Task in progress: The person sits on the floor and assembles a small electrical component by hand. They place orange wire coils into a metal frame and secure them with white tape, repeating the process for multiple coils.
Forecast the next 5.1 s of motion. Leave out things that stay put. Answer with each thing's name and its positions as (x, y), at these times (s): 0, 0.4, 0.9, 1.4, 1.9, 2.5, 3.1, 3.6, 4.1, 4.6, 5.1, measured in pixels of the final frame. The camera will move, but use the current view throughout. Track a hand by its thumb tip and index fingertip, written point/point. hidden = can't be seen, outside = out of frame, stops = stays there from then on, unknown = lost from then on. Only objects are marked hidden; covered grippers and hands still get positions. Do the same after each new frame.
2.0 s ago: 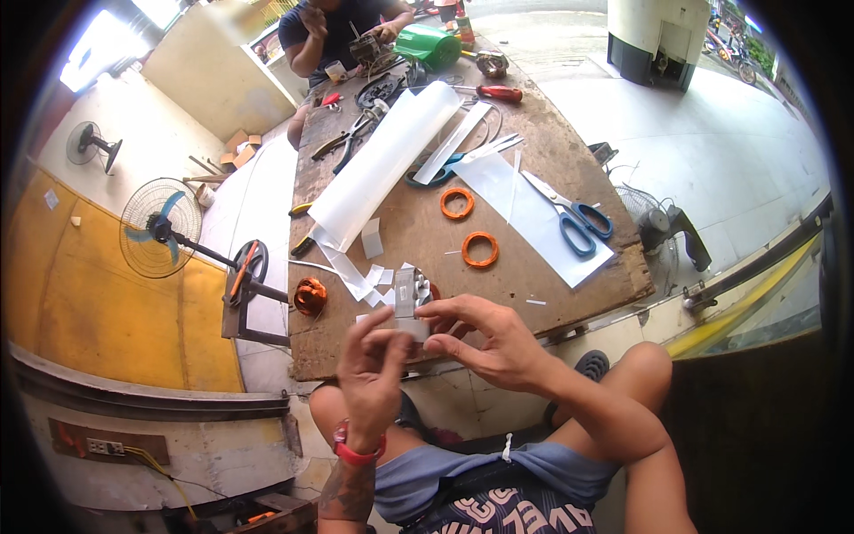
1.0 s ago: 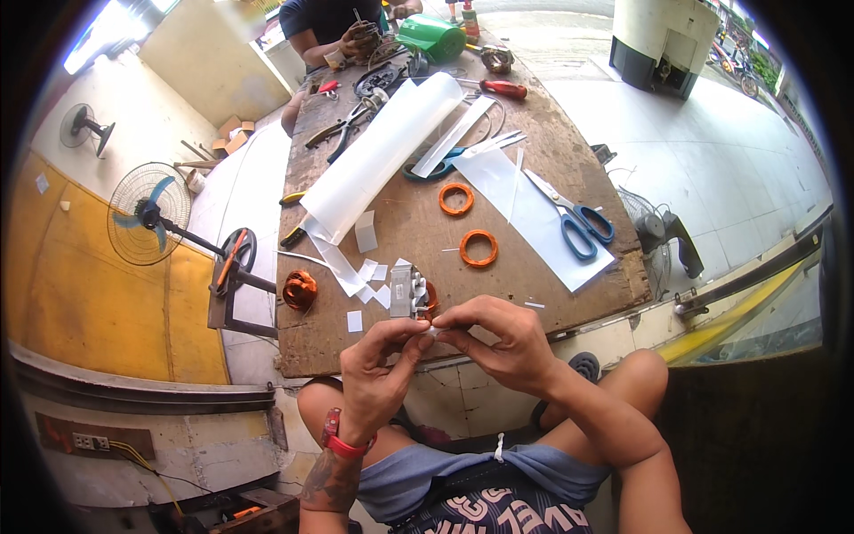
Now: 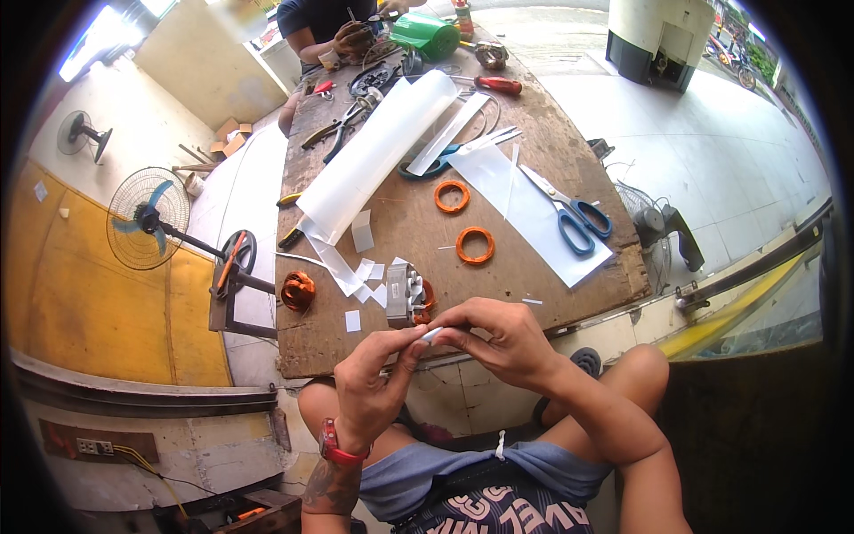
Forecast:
small white insulation piece: (431, 334) (428, 382) hidden hidden hidden hidden (452, 313) (417, 320) (418, 324) (414, 321) (412, 322)
left hand: (420, 348)/(417, 328) (419, 394)/(411, 367) (414, 350)/(386, 312) (405, 342)/(389, 305) (394, 339)/(387, 300) (390, 339)/(386, 297) (394, 345)/(388, 297) stops
right hand: (441, 340)/(434, 321) (443, 387)/(435, 365) (426, 318)/(425, 303) (484, 287)/(494, 278) (434, 355)/(406, 320) (433, 353)/(411, 324) (462, 325)/(453, 307) (438, 331)/(431, 322) (444, 334)/(430, 323) (437, 334)/(423, 321) (440, 330)/(425, 317)

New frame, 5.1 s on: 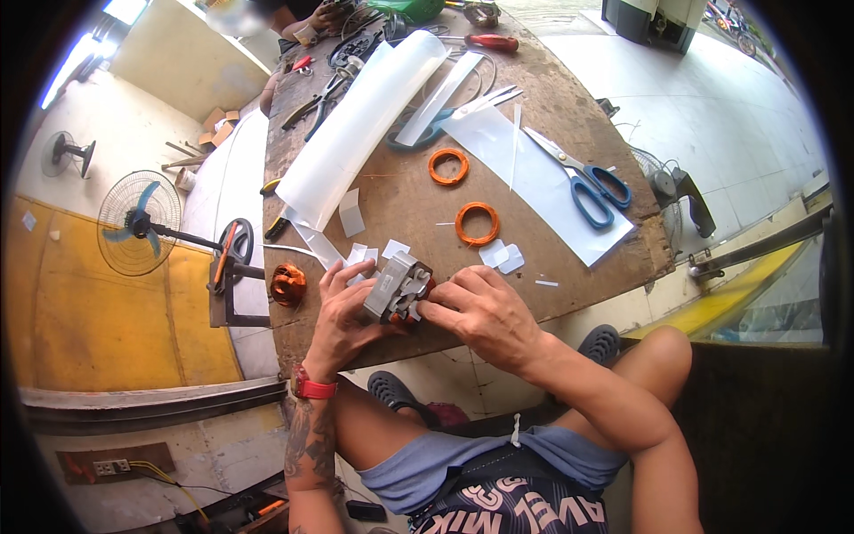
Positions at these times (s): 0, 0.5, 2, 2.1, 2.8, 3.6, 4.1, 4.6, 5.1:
grey metal stator frame with copper windings: (398, 290) (396, 289) (406, 280) (406, 280) (408, 276) (389, 274) stops
small translucent white insulation pieces: (396, 248) (396, 248) hidden hidden hidden hidden (412, 251) (434, 209) (434, 209)
left hand: (399, 333)/(390, 286) (397, 329)/(385, 286) (400, 264)/(379, 250) (399, 262)/(379, 251) (400, 255)/(377, 249) (351, 263)/(364, 249) (383, 318)/(366, 296) (387, 319)/(372, 294) (380, 313)/(370, 302)
right hand: (444, 318)/(427, 305) (441, 322)/(421, 301) (419, 335)/(433, 263) (414, 332)/(432, 264) (411, 311)/(425, 262) (412, 271)/(418, 259) (420, 253)/(429, 243) (433, 315)/(424, 277) (418, 309)/(426, 291)

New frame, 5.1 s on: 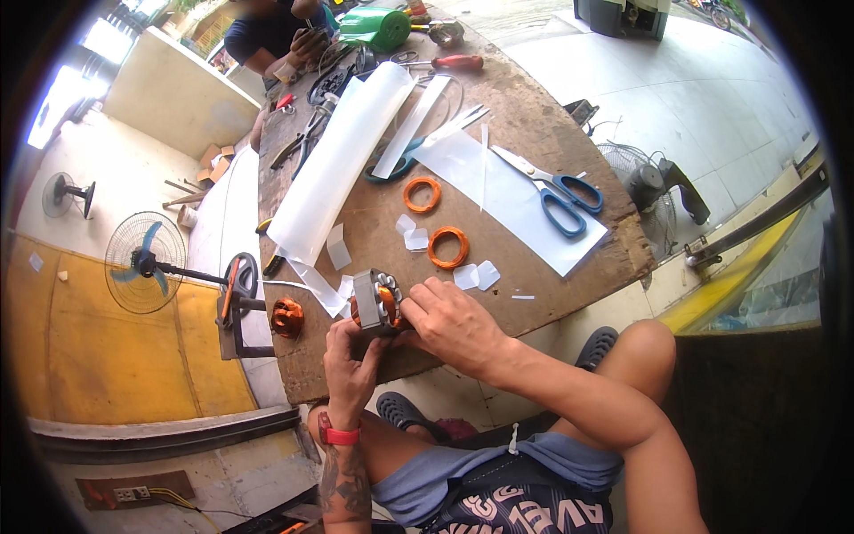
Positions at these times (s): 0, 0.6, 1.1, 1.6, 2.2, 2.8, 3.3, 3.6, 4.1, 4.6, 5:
grey metal stator frame with copper windings: (375, 302) (375, 305) (381, 305) (389, 310) stops
small white insulation piece: (466, 276) (466, 276) (466, 276) (466, 276) (483, 311) (424, 355) (339, 337) hidden hidden hidden hidden
small white insulation piece: (487, 275) (487, 275) (487, 275) (487, 275) (500, 258) (433, 356) hidden hidden hidden hidden hidden
left hand: (374, 337)/(364, 328) (386, 344)/(372, 344) (379, 344)/(370, 337) (386, 345)/(373, 338) (488, 350)/(483, 316) (412, 367)/(396, 351) (341, 352)/(326, 337) (356, 322)/(345, 310) (352, 319)/(348, 310) (359, 322)/(350, 299) (357, 328)/(356, 303)
right hand: (407, 332)/(412, 314) (415, 333)/(418, 329) (415, 339)/(419, 336) (485, 274)/(489, 258) (508, 263)/(507, 247) (436, 352)/(426, 348) (453, 328)/(455, 300) (463, 310)/(461, 288) (459, 308)/(457, 288) (456, 308)/(451, 286) (419, 322)/(408, 295)

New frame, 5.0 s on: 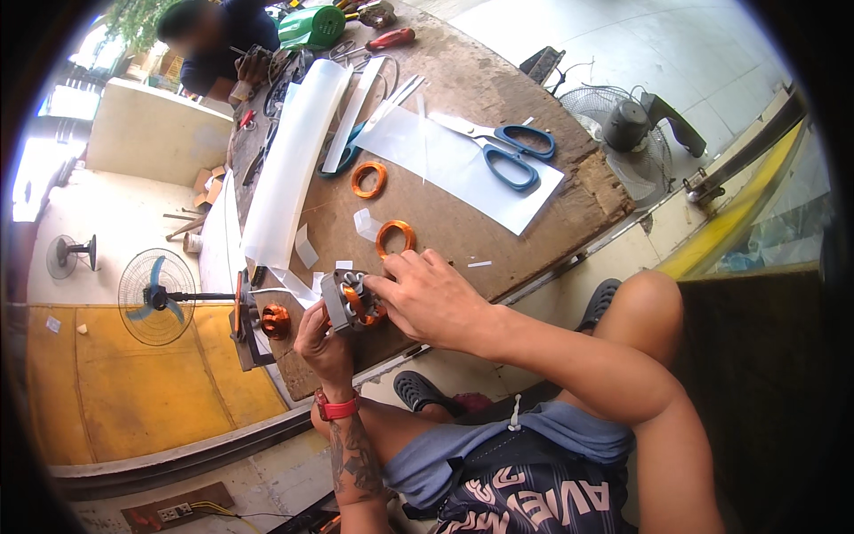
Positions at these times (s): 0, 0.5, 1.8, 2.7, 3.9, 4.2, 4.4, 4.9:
grey metal stator frame with copper windings: (351, 300) (354, 299) (351, 302) (350, 302) (349, 301) (348, 301) (346, 301) (312, 334)
small translucent white insulation pieces: (366, 224) (366, 224) (380, 397) hidden hidden hidden hidden hidden
left hand: (340, 320)/(332, 297) (347, 316)/(335, 299) (384, 409)/(360, 391) (350, 328)/(337, 309) (354, 340)/(342, 320) (363, 344)/(346, 323) (360, 345)/(340, 324) (331, 321)/(329, 284)
right hand: (389, 306)/(374, 281) (389, 277)/(387, 260) (386, 402)/(381, 381) (392, 332)/(390, 303) (391, 331)/(390, 299) (392, 333)/(393, 301) (399, 327)/(394, 297) (428, 248)/(421, 236)

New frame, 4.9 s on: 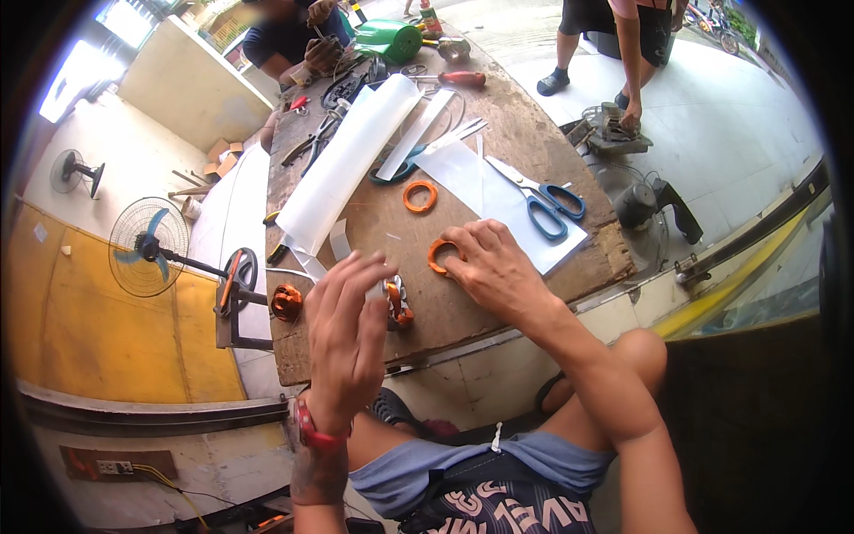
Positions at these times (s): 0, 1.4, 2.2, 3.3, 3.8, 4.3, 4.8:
orange copper wire coil: (444, 258) (430, 263) (422, 279) (406, 269) (410, 261) (401, 266) (404, 270)
left hand: (381, 306)/(384, 273) (452, 368)/(471, 341) (404, 269)/(419, 252) (396, 265)/(402, 251) (383, 273)/(378, 247) (387, 281)/(375, 255) (397, 280)/(371, 248)
right hand: (458, 270)/(454, 258) (436, 276)/(436, 271) (421, 279)/(422, 283) (415, 287)/(407, 286) (413, 275)/(401, 277) (408, 289)/(403, 278) (416, 297)/(410, 285)

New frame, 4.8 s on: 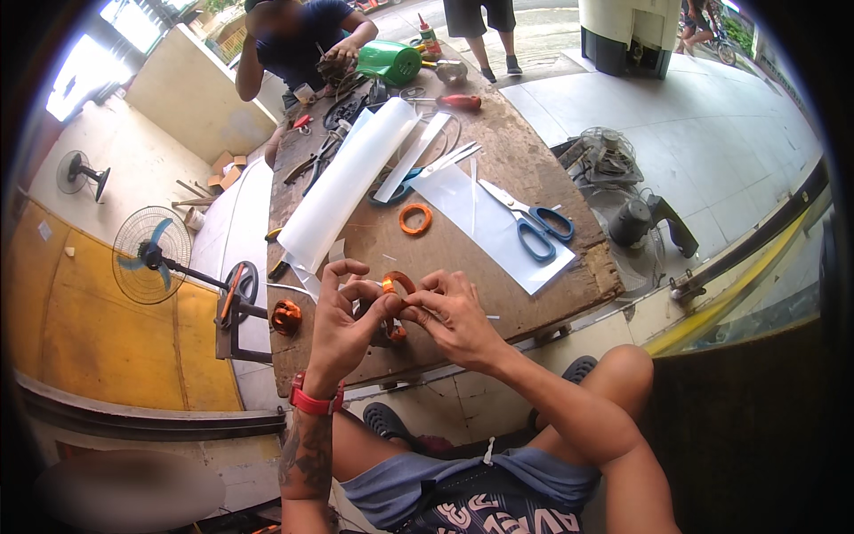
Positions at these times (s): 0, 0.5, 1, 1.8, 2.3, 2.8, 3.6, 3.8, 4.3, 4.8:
orange copper wire coil: (398, 290) (402, 298) (397, 300) (396, 300) (409, 301) (410, 295) (407, 305) (408, 303) (389, 281) (384, 281)
left hand: (391, 299)/(367, 268) (386, 292)/(395, 272) (382, 291)/(390, 276) (379, 292)/(386, 277) (380, 293)/(392, 269) (397, 318)/(383, 266) (336, 349)/(340, 332) (339, 341)/(349, 322) (338, 342)/(346, 325) (338, 337)/(345, 313)
right hand: (409, 315)/(404, 304) (410, 319)/(407, 309) (409, 322)/(399, 309) (410, 325)/(399, 311) (416, 330)/(408, 318) (415, 322)/(408, 309) (421, 327)/(415, 316) (424, 324)/(416, 314) (391, 292)/(384, 286) (385, 292)/(377, 291)

